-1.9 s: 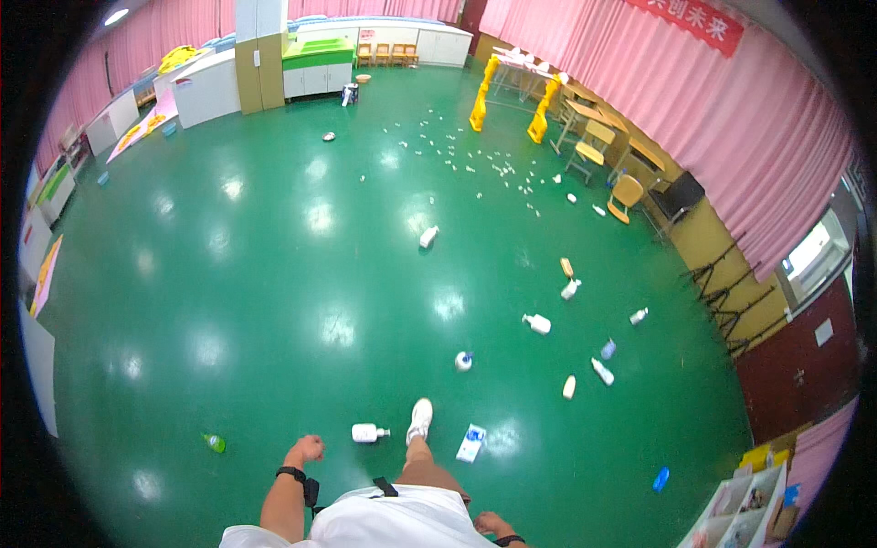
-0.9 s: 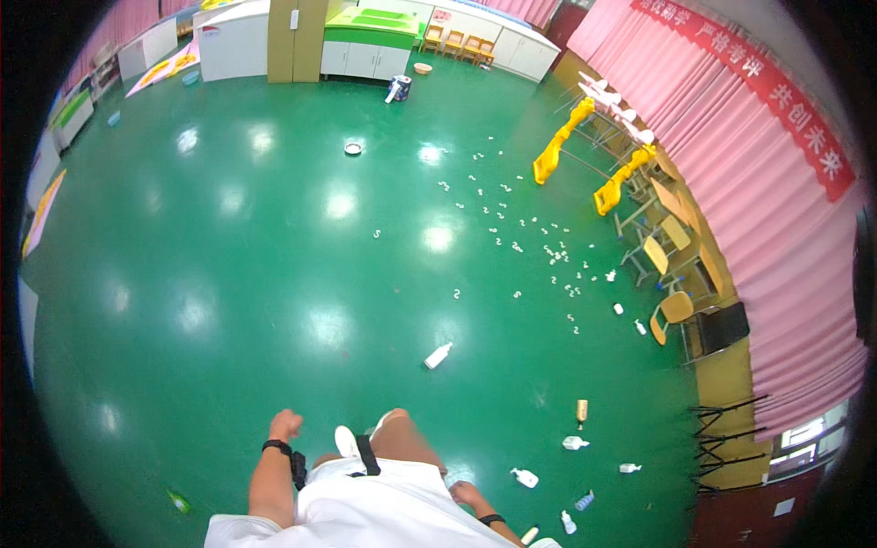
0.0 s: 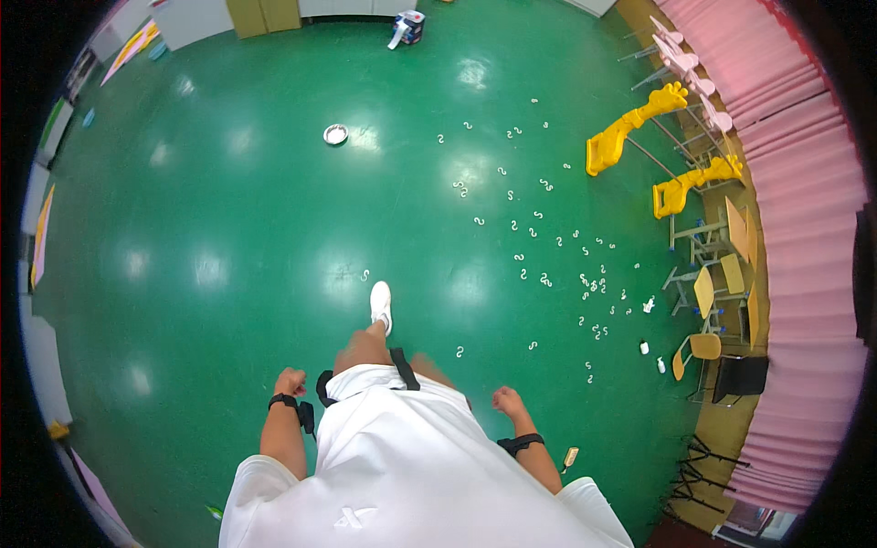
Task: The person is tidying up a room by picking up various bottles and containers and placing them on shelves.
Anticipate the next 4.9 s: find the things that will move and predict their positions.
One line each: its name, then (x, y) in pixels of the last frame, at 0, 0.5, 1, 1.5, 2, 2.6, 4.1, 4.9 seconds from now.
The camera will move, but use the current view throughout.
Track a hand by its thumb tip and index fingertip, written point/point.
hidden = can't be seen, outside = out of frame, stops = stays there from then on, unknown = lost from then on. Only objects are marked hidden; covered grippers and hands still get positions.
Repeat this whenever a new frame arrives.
pale pink plastic basin: outside outside outside outside outside outside outside (518, 1)
left hand: (300, 374)/(302, 380) (375, 157)/(370, 164) (418, 108)/(416, 115) (462, 20)/(459, 25) (468, 4)/(468, 7) outside outside (529, 4)/(530, 7)
right hand: (493, 392)/(490, 394) (508, 293)/(503, 296) (571, 147)/(568, 150) (551, 93)/(549, 95) (561, 24)/(560, 26) outside outside outside

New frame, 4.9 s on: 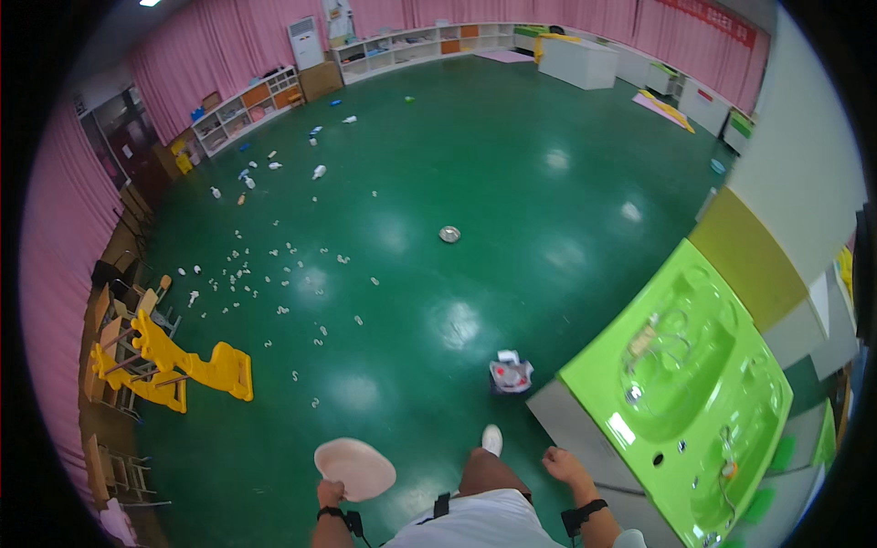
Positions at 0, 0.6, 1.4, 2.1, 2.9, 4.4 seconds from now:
pale pink plastic basin: (355, 469) (342, 339) (332, 190) (344, 150) (380, 93) (402, 58)
left hand: (339, 481)/(339, 486) (328, 358)/(330, 363) (323, 202)/(322, 208) (336, 156)/(338, 159) (371, 99)/(372, 100) (398, 62)/(398, 63)
right hand: (546, 457)/(549, 455) (473, 276)/(476, 279) (463, 235)/(464, 238) (445, 145)/(446, 148) (444, 99)/(445, 101) (445, 66)/(446, 66)

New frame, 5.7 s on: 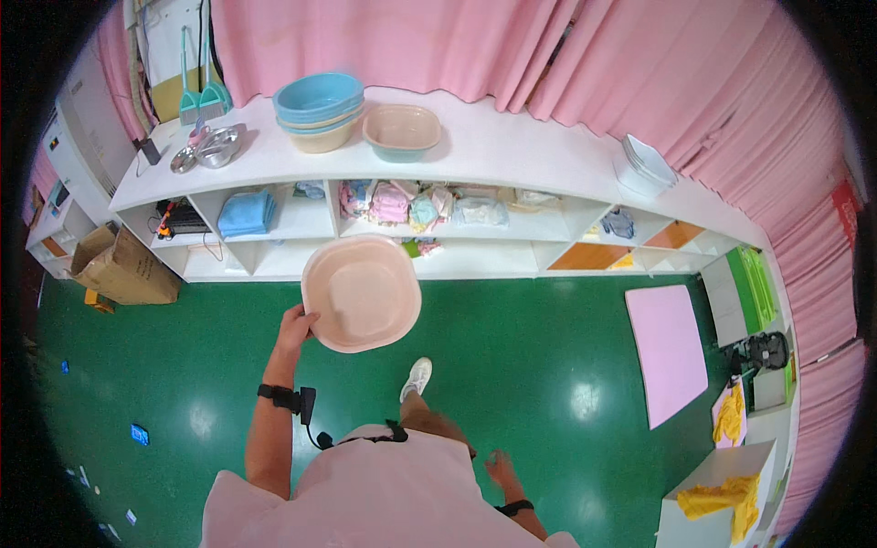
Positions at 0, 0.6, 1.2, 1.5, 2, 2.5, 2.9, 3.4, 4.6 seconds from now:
pale pink plastic basin: (360, 293) (388, 111) (395, 120) (395, 131) (392, 123) hidden hidden hidden hidden
left hand: (314, 313)/(317, 309) (355, 130)/(355, 133) (358, 151)/(345, 156) (357, 151)/(344, 163) (426, 413)/(429, 416) (344, 437)/(350, 438) (290, 493)/(296, 491) (240, 529)/(244, 528) (133, 540)/(137, 542)
right hand: (485, 459)/(491, 452) (434, 129)/(436, 113) (408, 146)/(404, 138) (411, 149)/(409, 147) (360, 169)/(351, 162) (271, 242)/(266, 240) (167, 330)/(166, 327) (156, 361)/(160, 357) (94, 421)/(97, 421)

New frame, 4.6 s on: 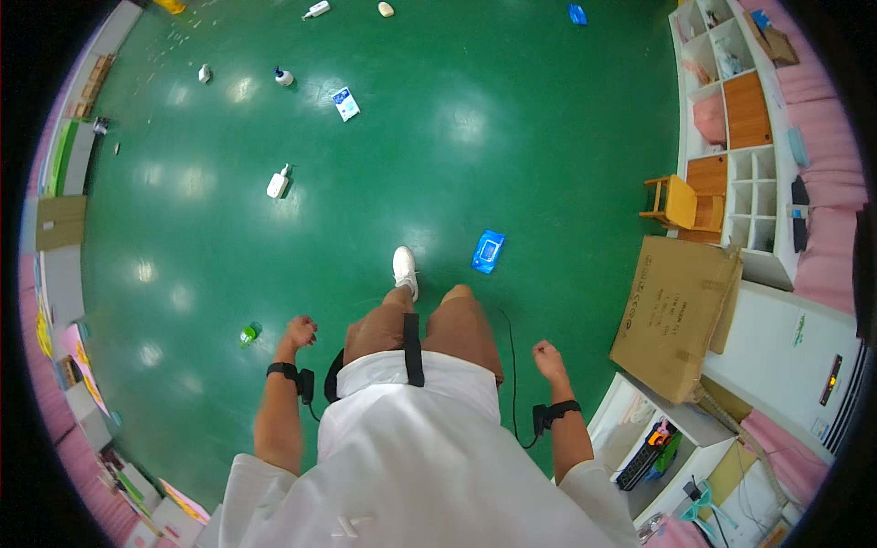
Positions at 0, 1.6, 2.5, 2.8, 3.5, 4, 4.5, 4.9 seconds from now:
blue pack of alcohol wipes: (488, 251) (491, 263) (586, 125) (601, 72) (621, 33) (640, 16) (640, 29) (643, 21)
left hand: (314, 323)/(313, 328) (300, 257)/(296, 264) (425, 15)/(421, 20) outside outside outside (575, 9)/(581, 12) (577, 5)/(577, 7)
right hand: (538, 346)/(537, 345) (487, 265)/(497, 257) (582, 128)/(596, 128) (597, 76)/(609, 80) (619, 44)/(625, 52) (634, 27)/(639, 37) (636, 27)/(633, 33) (635, 18)/(636, 27)

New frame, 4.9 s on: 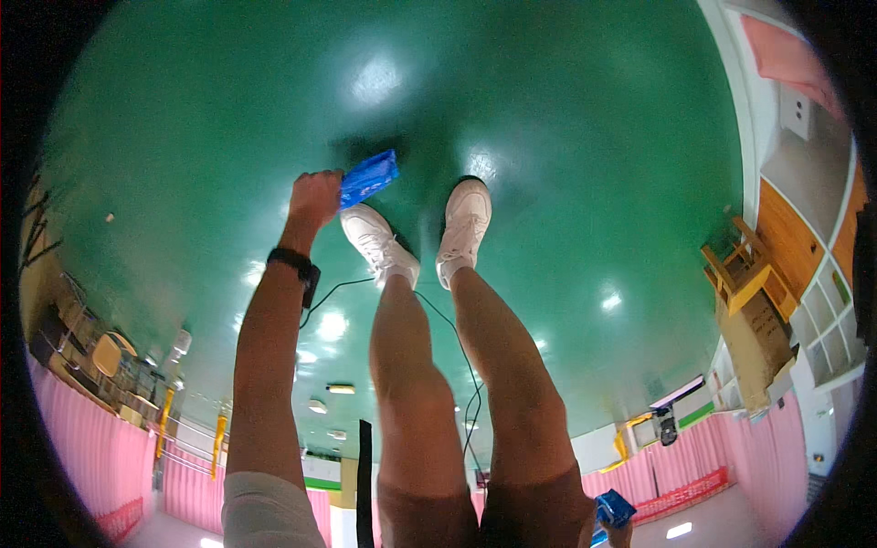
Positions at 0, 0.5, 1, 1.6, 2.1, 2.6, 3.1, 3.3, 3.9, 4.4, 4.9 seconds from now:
blue pack of alcohol wipes: (610, 514) outside hidden hidden hidden hidden hidden hidden hidden hidden hidden
right hand: (597, 511)/(606, 499) outside/(681, 530) unknown

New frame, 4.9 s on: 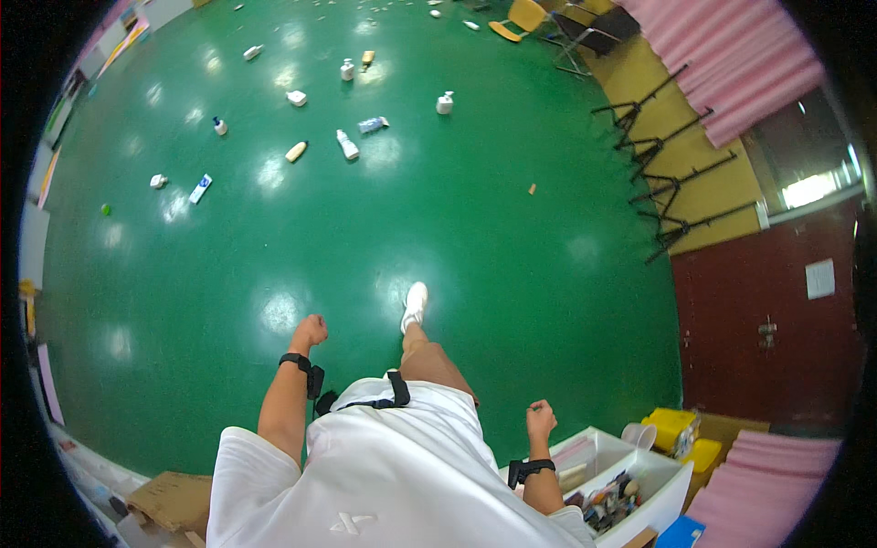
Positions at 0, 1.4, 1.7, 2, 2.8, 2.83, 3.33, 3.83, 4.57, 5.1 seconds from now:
white and blue flat packet: (200, 189) (200, 189) (200, 189) (200, 189) (203, 193) (203, 194) (171, 168) (115, 176) (121, 281) (183, 364)
left hand: (321, 326)/(321, 328) (200, 204)/(202, 210) (185, 182)/(188, 185) (167, 181)/(171, 182) (199, 199)/(196, 212) (199, 200)/(196, 212) (170, 172)/(175, 176) (118, 182)/(121, 191) (134, 272)/(137, 268) (203, 345)/(204, 341)
right hand: (531, 406)/(533, 405) (324, 104)/(332, 107) (279, 87)/(284, 87) (215, 103)/(218, 107) (207, 178)/(213, 182) (207, 178)/(213, 183) (176, 156)/(179, 157) (116, 165)/(117, 168) (112, 279)/(114, 283) (168, 374)/(171, 373)

